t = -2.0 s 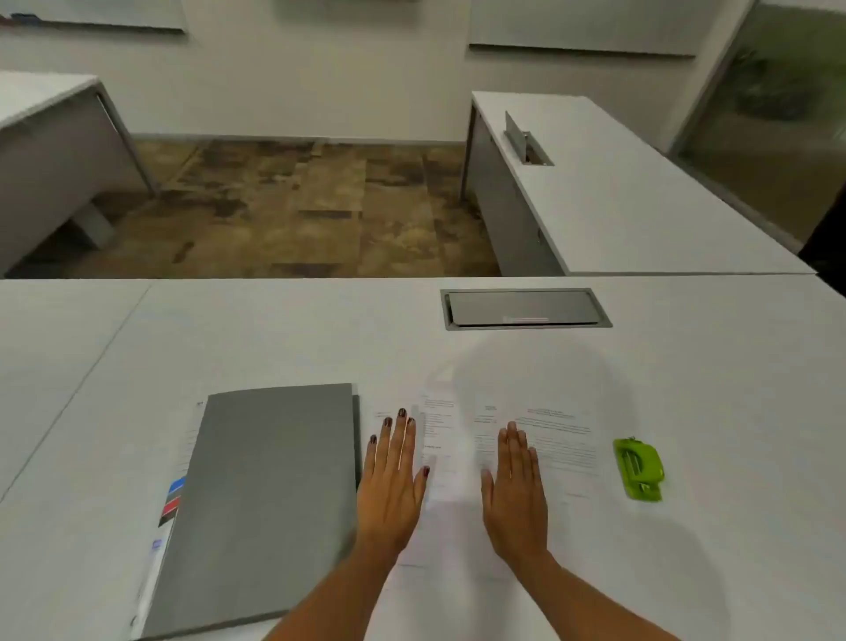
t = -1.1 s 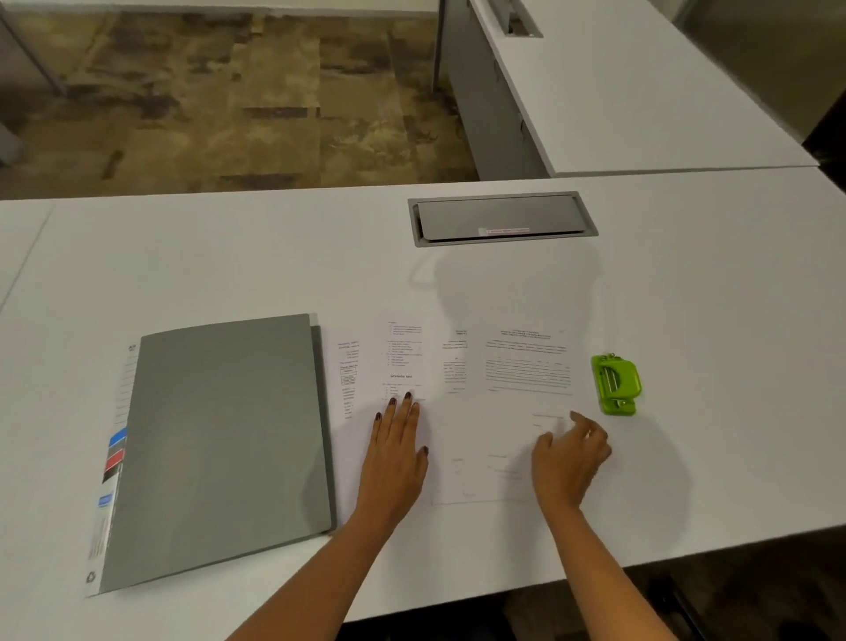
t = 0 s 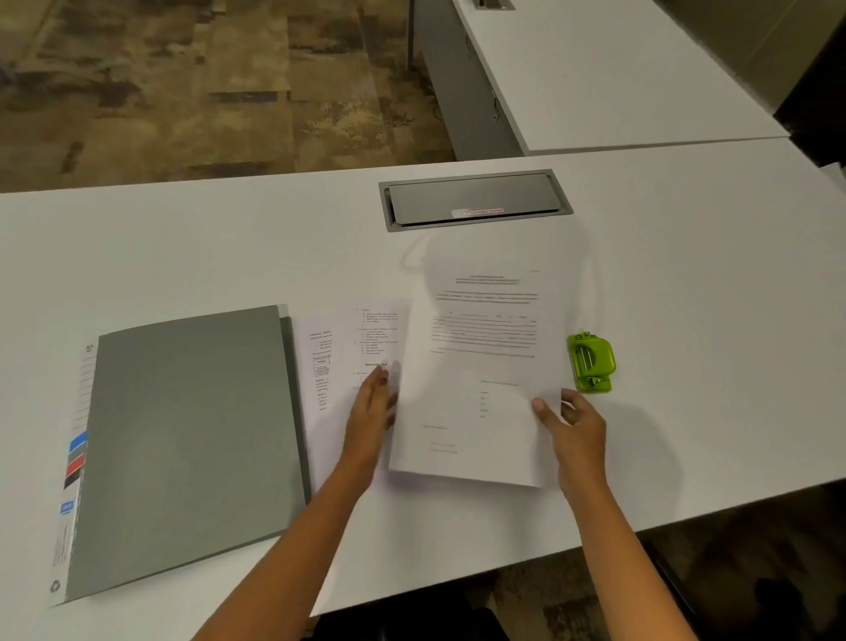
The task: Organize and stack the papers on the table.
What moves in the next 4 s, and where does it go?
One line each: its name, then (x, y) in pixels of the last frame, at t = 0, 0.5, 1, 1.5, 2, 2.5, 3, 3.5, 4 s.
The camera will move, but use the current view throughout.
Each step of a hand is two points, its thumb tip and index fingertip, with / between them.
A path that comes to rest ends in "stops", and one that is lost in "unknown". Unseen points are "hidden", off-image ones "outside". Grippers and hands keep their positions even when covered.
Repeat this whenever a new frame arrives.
stack of printed white papers: (481, 370) (405, 387) (386, 391) (375, 399) (385, 390) (379, 396) (339, 385) (333, 393) (351, 386)
white printed form sheet: (411, 385) (411, 385) (482, 384) (469, 328) (382, 385) hidden hidden hidden hidden
left hand: (387, 377)/(384, 363) (354, 392)/(352, 368) (334, 396)/(328, 375) (314, 399)/(319, 383) (305, 391)/(328, 393) (317, 406)/(321, 388) (275, 398)/(277, 379) (270, 407)/(273, 386) (289, 403)/(294, 384)
right hand: (532, 401)/(548, 392) (512, 404)/(514, 396) (494, 425)/(545, 416) (543, 358)/(550, 346) (458, 390)/(458, 385) (484, 395)/(473, 388) (440, 401)/(474, 401) (442, 402)/(462, 399) (474, 399)/(479, 389)

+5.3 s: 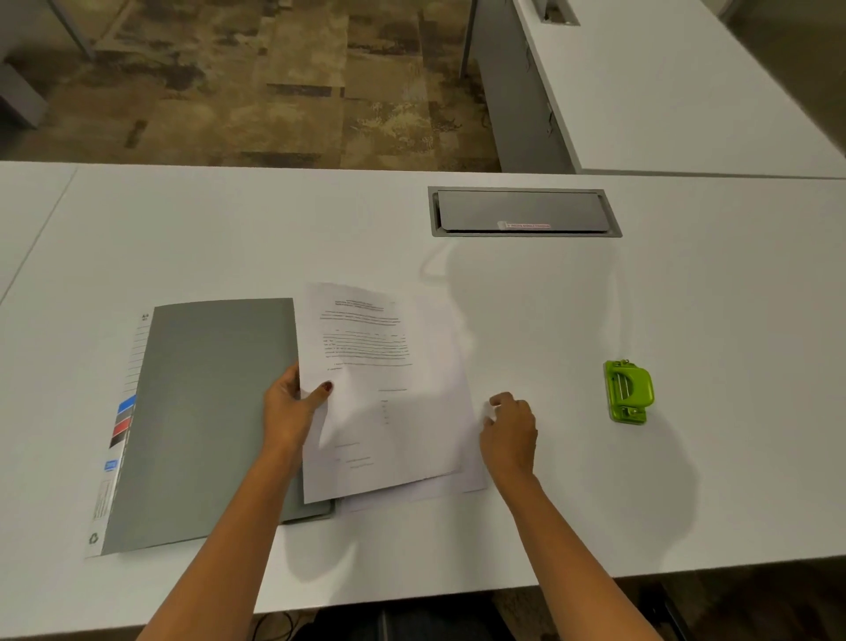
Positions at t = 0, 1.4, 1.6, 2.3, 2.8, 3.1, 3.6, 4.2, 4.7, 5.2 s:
stack of printed white papers: (375, 390) (370, 387) (379, 392) (407, 411) (425, 355) (438, 322) (454, 336) (470, 337) (467, 341) (464, 344)
white sheet with printed table: (463, 430) (506, 310) (469, 311) (407, 411) hidden hidden hidden hidden hidden hidden
left hand: (332, 387)/(317, 359) (323, 386)/(315, 369) (337, 387)/(327, 371) (367, 416)/(355, 393) (370, 384)/(355, 349) (369, 348)/(356, 320) (387, 338)/(378, 316) (391, 340)/(394, 324) (389, 346)/(388, 329) (395, 353)/(383, 329)
right hand: (494, 416)/(493, 402) (582, 356)/(577, 338) (561, 335)/(561, 314) (484, 418)/(484, 400) (484, 377)/(496, 361) (501, 355)/(509, 336) (523, 350)/(524, 338) (517, 368)/(537, 346) (522, 373)/(537, 352) (505, 381)/(518, 362)

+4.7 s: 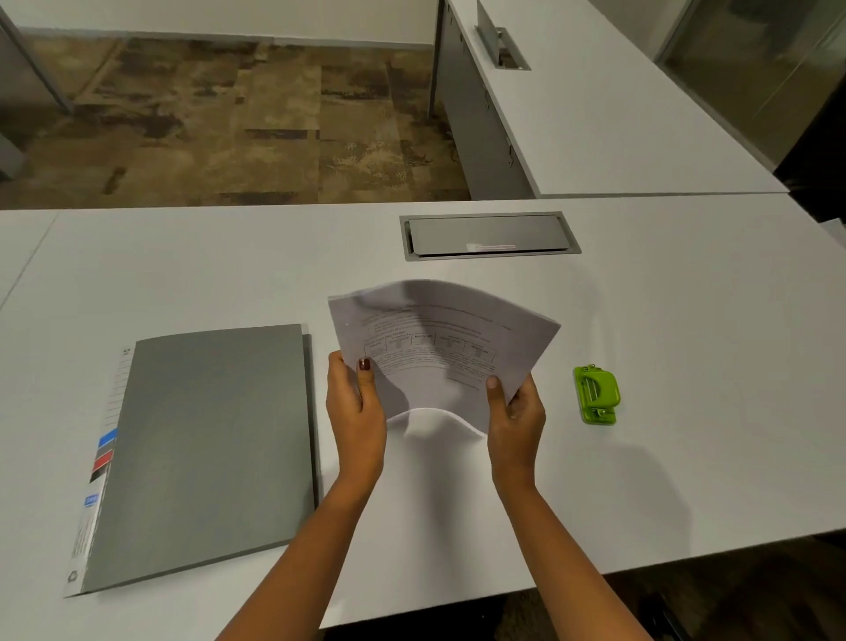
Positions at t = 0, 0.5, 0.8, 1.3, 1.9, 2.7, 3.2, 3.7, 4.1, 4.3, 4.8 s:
stack of printed white papers: (438, 352) (436, 355) (407, 351) (406, 324) (424, 347) (422, 352) (423, 361) (443, 351) (410, 352) (403, 349) (438, 332)
left hand: (364, 359)/(363, 344) (370, 367)/(358, 344) (346, 366)/(334, 344) (344, 368)/(342, 355) (319, 359)/(311, 347) (340, 365)/(332, 347) (341, 371)/(330, 348) (284, 338)/(327, 338) (373, 359)/(353, 336) (381, 355)/(376, 336) (383, 338)/(377, 321)
right hand: (491, 379)/(504, 359) (477, 388)/(488, 370) (482, 399)/(511, 378) (477, 392)/(484, 370) (509, 383)/(511, 363) (495, 381)/(501, 363) (500, 385)/(502, 370) (505, 408)/(509, 389) (482, 409)/(521, 380) (479, 386)/(522, 339) (480, 355)/(489, 329)

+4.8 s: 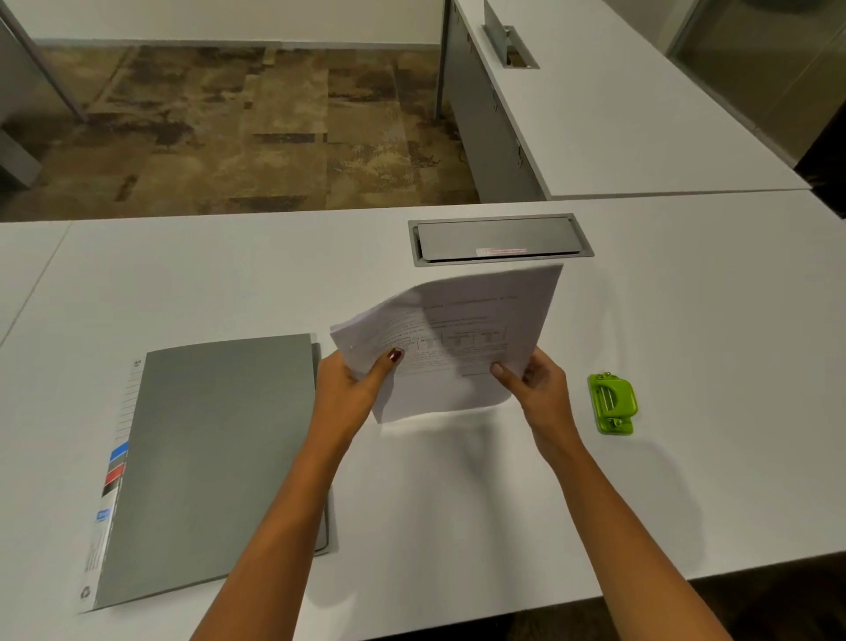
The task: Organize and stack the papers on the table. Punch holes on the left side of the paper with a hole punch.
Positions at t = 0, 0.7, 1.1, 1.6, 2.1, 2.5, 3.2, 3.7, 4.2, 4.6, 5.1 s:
stack of printed white papers: (449, 344) (420, 329) (423, 333) (441, 378) (426, 384) (420, 369) (424, 351) stops
green hole punch: (612, 402) (612, 402) (612, 402) (612, 402) (612, 402) (610, 395) (563, 417) (480, 419) (480, 408) stops
left hand: (393, 352)/(387, 334) (366, 348)/(357, 333) (373, 368)/(354, 345) (357, 380)/(361, 378) (365, 394)/(363, 381) (374, 391)/(364, 378) (385, 378)/(367, 361) (384, 383)/(367, 365) (380, 387)/(367, 366) (376, 388)/(362, 368) (375, 390)/(361, 370)
right hand: (492, 367)/(501, 339) (496, 403)/(537, 385) (480, 407)/(490, 388) (514, 397)/(517, 379) (546, 380)/(548, 368) (609, 398)/(640, 399) (556, 410)/(567, 407) (481, 417)/(479, 402) (485, 406)/(481, 391) (493, 404)/(487, 391) (488, 407)/(482, 396)

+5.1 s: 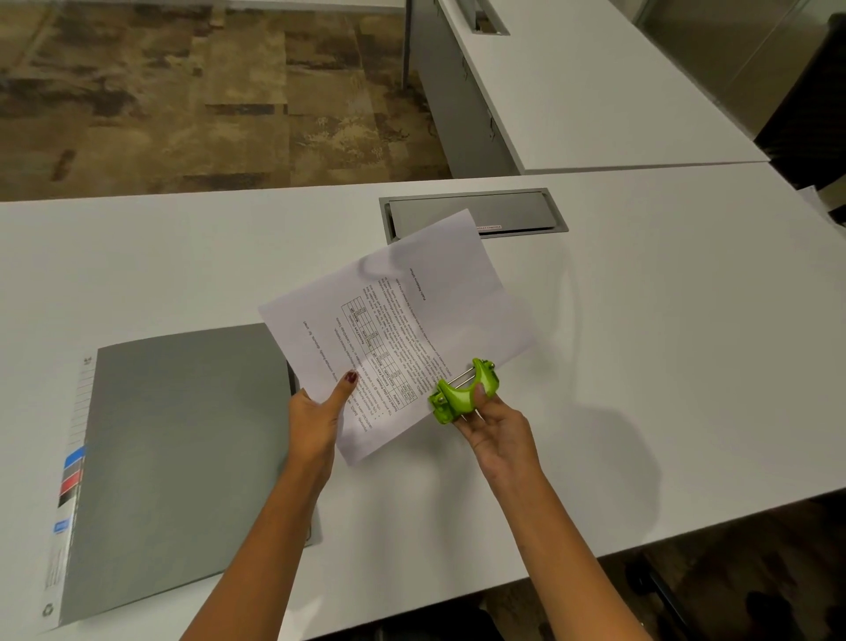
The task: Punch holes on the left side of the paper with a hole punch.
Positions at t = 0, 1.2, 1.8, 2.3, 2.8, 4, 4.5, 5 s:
stack of printed white papers: (397, 333) (395, 329) (385, 333) (385, 338) (401, 360) (423, 378) (427, 401) (427, 406)
green hole punch: (464, 391) (474, 395) (548, 404) (548, 399) stops
left hand: (352, 378)/(337, 357) (350, 376)/(336, 356) (341, 374)/(324, 357) (341, 377)/(325, 360) (343, 379)/(334, 361) (349, 400)/(350, 390) (356, 407)/(355, 404) (358, 405)/(355, 405)
right hand: (470, 389)/(463, 378) (480, 392)/(472, 382) (549, 399)/(561, 381) (555, 386)/(553, 383) (534, 339)/(536, 307) (486, 371)/(485, 363) (478, 384)/(477, 381) (485, 388)/(491, 382)

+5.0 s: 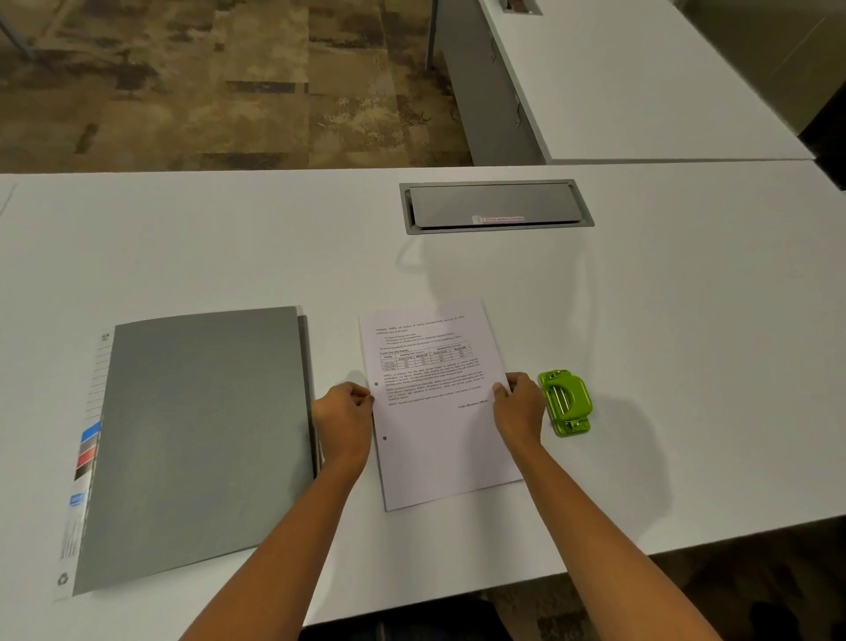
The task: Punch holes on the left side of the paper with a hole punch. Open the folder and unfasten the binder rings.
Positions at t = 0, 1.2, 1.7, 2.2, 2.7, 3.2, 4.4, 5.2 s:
gray ring binder: (193, 443) (188, 445) (155, 447) (134, 453) (74, 456) (96, 459) (129, 453) (142, 451)
left hand: (370, 395)/(368, 395) (244, 551)/(214, 469) (173, 537)/(158, 468) (22, 547)/outside outside (17, 562)/outside (138, 486)/(136, 469) (150, 473)/(142, 453)
right hand: (500, 385)/(506, 379) (303, 447)/(298, 443) (271, 411)/(241, 422) (187, 490)/(159, 467) (210, 510)/(172, 464) (215, 502)/(171, 459) (226, 488)/(208, 464) (168, 476)/(165, 468)

